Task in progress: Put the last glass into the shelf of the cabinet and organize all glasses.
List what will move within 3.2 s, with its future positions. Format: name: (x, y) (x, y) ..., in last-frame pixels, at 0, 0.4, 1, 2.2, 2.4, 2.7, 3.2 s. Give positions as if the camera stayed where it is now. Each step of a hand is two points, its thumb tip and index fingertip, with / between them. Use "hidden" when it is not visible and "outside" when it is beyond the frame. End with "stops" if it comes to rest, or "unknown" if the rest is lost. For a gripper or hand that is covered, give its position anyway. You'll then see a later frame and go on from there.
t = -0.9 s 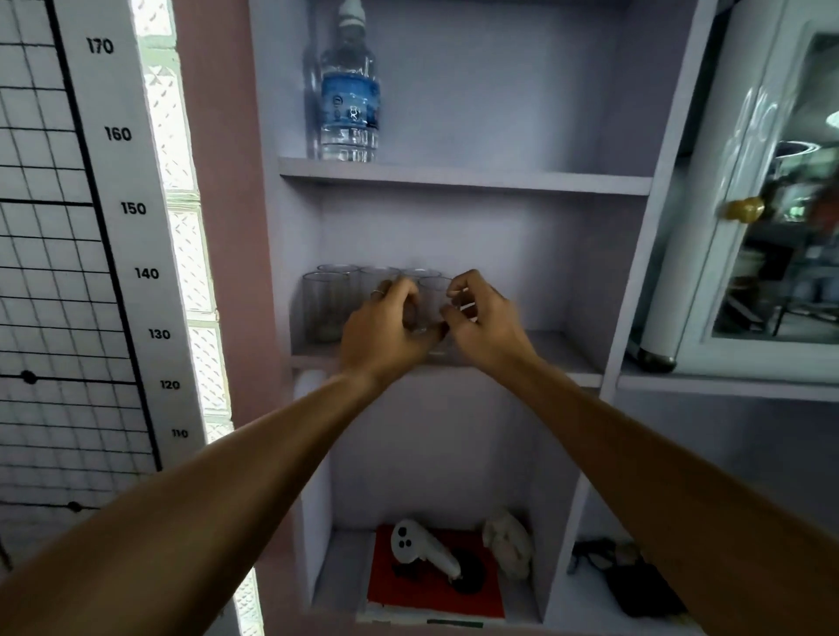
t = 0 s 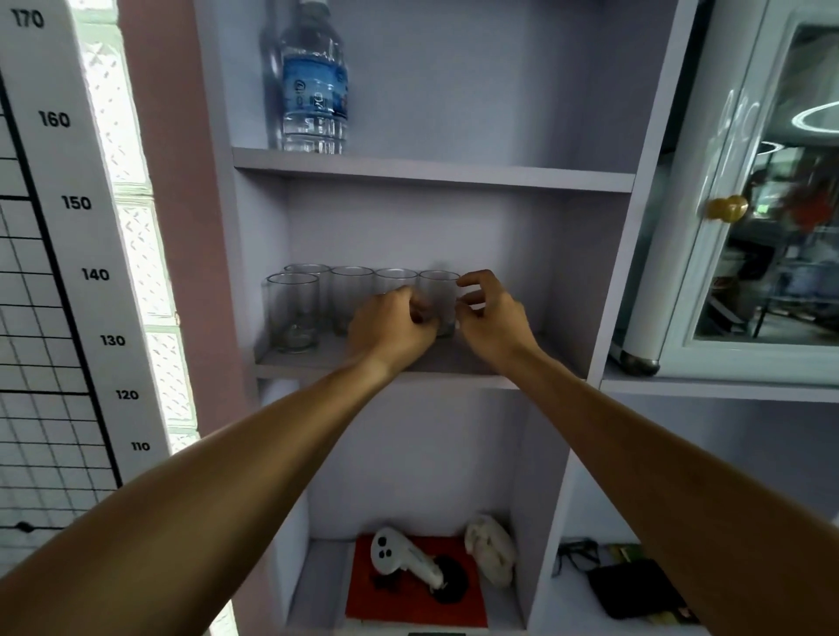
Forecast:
clear drinking glass: (294, 311) (292, 303) (354, 303) (484, 304) stops
left hand: (432, 316)/(423, 316) (336, 328)/(322, 340) (378, 321)/(343, 291) (488, 322)/(470, 300) (479, 322)/(468, 306) (402, 318)/(387, 280) (401, 326)/(374, 274)
right hand: (464, 300)/(459, 283) (365, 299)/(347, 278) (385, 289)/(382, 289) (504, 305)/(506, 280) (499, 305)/(502, 279) (454, 324)/(460, 273) (438, 323)/(446, 273)

